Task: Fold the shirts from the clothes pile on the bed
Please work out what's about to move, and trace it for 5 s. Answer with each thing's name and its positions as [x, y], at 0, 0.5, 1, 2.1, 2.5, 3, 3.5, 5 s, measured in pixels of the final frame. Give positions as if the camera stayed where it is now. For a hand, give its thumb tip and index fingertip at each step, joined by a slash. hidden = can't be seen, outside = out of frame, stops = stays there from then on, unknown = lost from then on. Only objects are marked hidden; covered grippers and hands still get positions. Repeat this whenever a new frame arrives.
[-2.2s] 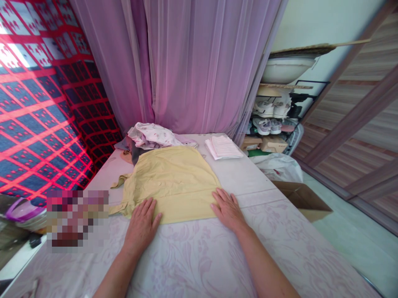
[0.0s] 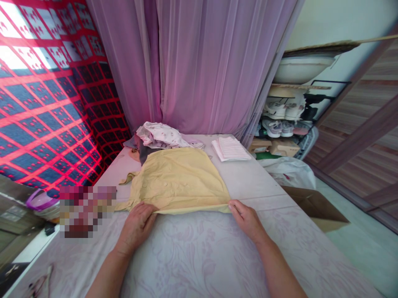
yellow strappy top: [179, 181] [180, 194] [182, 200] [182, 203] [182, 201] [183, 205] [184, 209] [184, 208]
left hand: [156, 213]/[159, 212] [157, 218]/[152, 229] [148, 214]/[146, 223] [155, 166]/[154, 160] [157, 165]/[156, 161] [146, 177]/[151, 177] [148, 180]/[151, 182] [180, 187]/[180, 180]
right hand: [230, 206]/[227, 208] [230, 212]/[238, 225] [241, 203]/[234, 221] [212, 160]/[207, 156] [209, 162]/[205, 160] [225, 174]/[218, 173] [228, 188]/[219, 189] [188, 186]/[185, 180]

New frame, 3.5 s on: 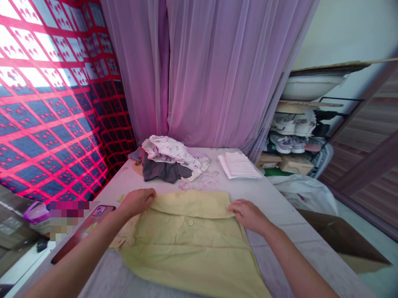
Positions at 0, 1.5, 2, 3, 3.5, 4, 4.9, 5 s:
yellow strappy top: [188, 234] [188, 233] [188, 233] [188, 233] [188, 233] [188, 233] [188, 220] [189, 217]
left hand: [151, 197]/[154, 199] [184, 207]/[184, 198] [175, 201]/[173, 192] [172, 202]/[170, 191] [185, 213]/[184, 201] [167, 250]/[171, 241] [152, 234]/[145, 242] [155, 225]/[147, 233]
right hand: [238, 212]/[227, 212] [193, 206]/[190, 198] [191, 201]/[190, 193] [209, 208]/[211, 198] unknown

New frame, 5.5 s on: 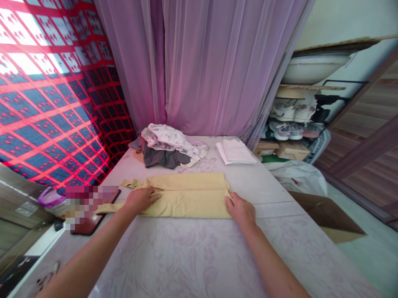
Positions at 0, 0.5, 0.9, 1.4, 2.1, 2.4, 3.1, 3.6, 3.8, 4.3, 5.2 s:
left hand: [160, 194]/[153, 196] [151, 201]/[142, 207] [152, 199]/[149, 199] [186, 217]/[186, 202] [159, 190]/[162, 186] [153, 185]/[156, 186] [156, 172]/[160, 170] [154, 183]/[160, 181] [156, 180]/[160, 181] [181, 182]/[177, 173] [156, 180]/[157, 178]
right hand: [227, 197]/[230, 198] [230, 203]/[231, 204] [230, 204]/[232, 203] [208, 213]/[205, 200] [227, 191]/[225, 187] [225, 189]/[221, 190] [222, 166]/[216, 166] [224, 182]/[217, 182] [225, 180]/[218, 180] [189, 182]/[189, 174] [224, 174]/[220, 174]

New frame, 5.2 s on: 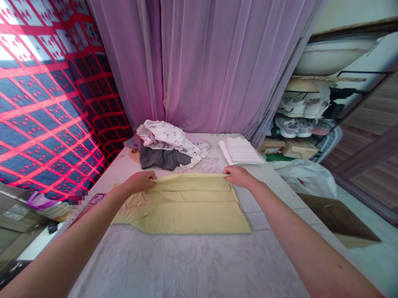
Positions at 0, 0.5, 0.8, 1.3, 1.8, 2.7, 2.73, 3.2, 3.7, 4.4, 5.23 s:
left hand: [153, 184]/[154, 181] [146, 204]/[153, 203] [147, 196]/[155, 189] [150, 186]/[152, 178] [142, 194]/[149, 192] [144, 198]/[145, 195] [144, 198]/[144, 195] [147, 177]/[147, 173] [157, 180]/[152, 175] [158, 174]/[155, 170] [178, 194]/[178, 187]
right hand: [228, 177]/[224, 177] [237, 203]/[225, 202] [234, 190]/[225, 188] [229, 179]/[224, 174] [233, 187]/[231, 185] [238, 194]/[232, 188] [237, 193]/[232, 188] [229, 179]/[227, 176] [222, 177]/[225, 169] [218, 169]/[219, 161] [220, 188]/[217, 187]

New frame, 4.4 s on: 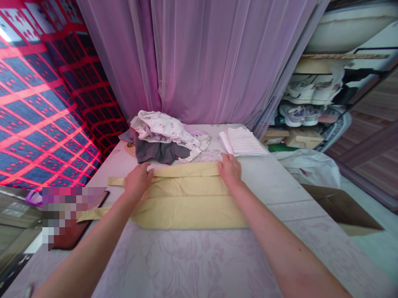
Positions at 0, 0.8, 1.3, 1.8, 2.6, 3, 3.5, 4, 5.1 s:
yellow strappy top: [187, 195] [187, 194] [182, 202] [185, 211] [185, 217] [186, 219] [186, 214] [186, 212] [183, 182]
left hand: [155, 169]/[152, 165] [177, 189]/[177, 182] [157, 224]/[159, 220] [152, 251]/[158, 239] [142, 256]/[147, 252] [144, 248]/[147, 247] [143, 218]/[145, 210] [155, 176]/[149, 173] [152, 198]/[152, 194]
right hand: [219, 162]/[220, 153] [221, 182]/[217, 180] [238, 222]/[235, 220] unknown

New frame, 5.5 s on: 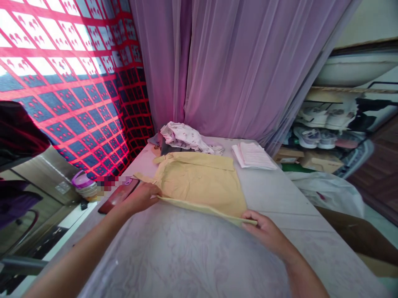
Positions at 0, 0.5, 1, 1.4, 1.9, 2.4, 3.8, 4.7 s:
left hand: [159, 199]/[161, 200] [157, 203]/[158, 201] [160, 193]/[159, 196] [161, 193]/[159, 196] [161, 194]/[160, 193] [162, 193]/[163, 188] [162, 204]/[170, 199] [169, 206]/[170, 195]
right hand: [242, 223]/[242, 225] [239, 222]/[238, 225] [235, 195]/[235, 195] [239, 201]/[244, 188] [244, 212]/[243, 199] [246, 214]/[244, 201] [240, 225]/[229, 210] [245, 217]/[240, 205]

